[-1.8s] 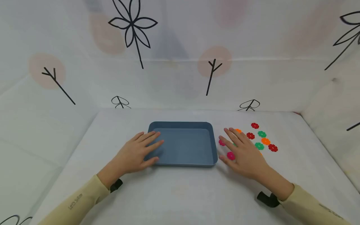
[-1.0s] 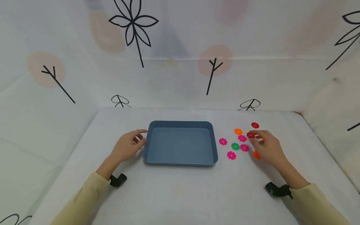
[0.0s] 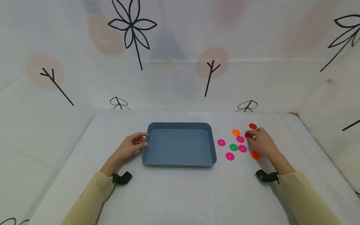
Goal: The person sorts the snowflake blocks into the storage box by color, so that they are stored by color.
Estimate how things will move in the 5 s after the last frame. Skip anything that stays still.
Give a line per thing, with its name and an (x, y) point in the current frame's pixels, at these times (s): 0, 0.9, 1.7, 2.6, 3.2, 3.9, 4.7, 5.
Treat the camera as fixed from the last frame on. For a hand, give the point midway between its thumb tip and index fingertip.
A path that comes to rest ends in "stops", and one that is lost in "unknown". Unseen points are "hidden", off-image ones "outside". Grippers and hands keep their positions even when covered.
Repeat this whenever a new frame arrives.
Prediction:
red snowflake block: (248, 136) (247, 136) (247, 137) (220, 131) (195, 134) (177, 133) (161, 134) (160, 133)
right hand: (252, 137) (254, 138) (254, 138) (227, 132) (202, 133) (183, 131) (168, 132) (166, 132)

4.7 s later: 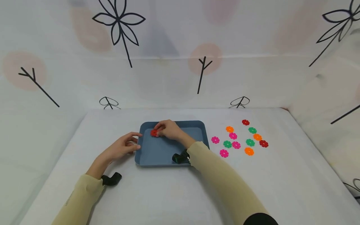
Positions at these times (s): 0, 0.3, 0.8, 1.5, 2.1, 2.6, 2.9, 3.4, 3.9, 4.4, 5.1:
right hand: (161, 132) (160, 131) (159, 131) (160, 131) (160, 132) (162, 123) (173, 116) (215, 107) (251, 119) (255, 122) (255, 123)

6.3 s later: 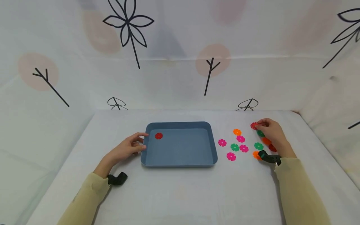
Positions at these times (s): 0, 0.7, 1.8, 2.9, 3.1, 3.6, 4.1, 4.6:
red snowflake block: (254, 126) (256, 123) (185, 124) (160, 143) (160, 143) (159, 143) stops
right hand: (264, 125) (264, 119) (191, 122) (165, 139) (165, 139) (164, 139) (164, 143) (164, 142)

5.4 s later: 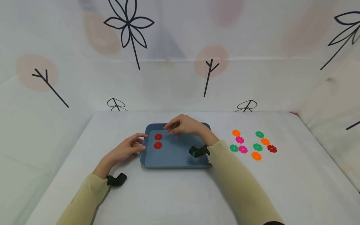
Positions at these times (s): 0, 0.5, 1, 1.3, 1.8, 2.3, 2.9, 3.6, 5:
red snowflake block: (272, 149) (272, 149) (272, 149) (272, 149) (272, 149) (272, 148) (273, 147) (276, 148) (243, 133)
right hand: (173, 132) (197, 125) (243, 131) (263, 139) (280, 146) (279, 149) (279, 149) (282, 146) (251, 132)

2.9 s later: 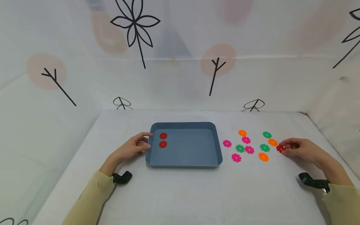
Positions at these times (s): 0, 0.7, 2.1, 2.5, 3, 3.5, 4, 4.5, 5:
red snowflake block: (281, 148) (284, 149) (250, 133) (229, 128) (206, 130) (190, 137) (178, 147) (166, 155) (164, 155)
right hand: (287, 150) (290, 147) (258, 133) (237, 128) (213, 129) (196, 135) (182, 145) (169, 152) (168, 152)

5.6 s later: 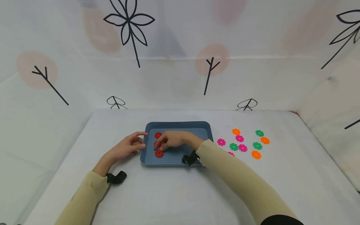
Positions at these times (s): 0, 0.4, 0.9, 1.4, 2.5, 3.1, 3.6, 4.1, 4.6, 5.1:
right hand: (162, 150) (163, 151) (164, 153) (164, 152) (190, 131) (246, 130) (269, 130) (267, 131) stops

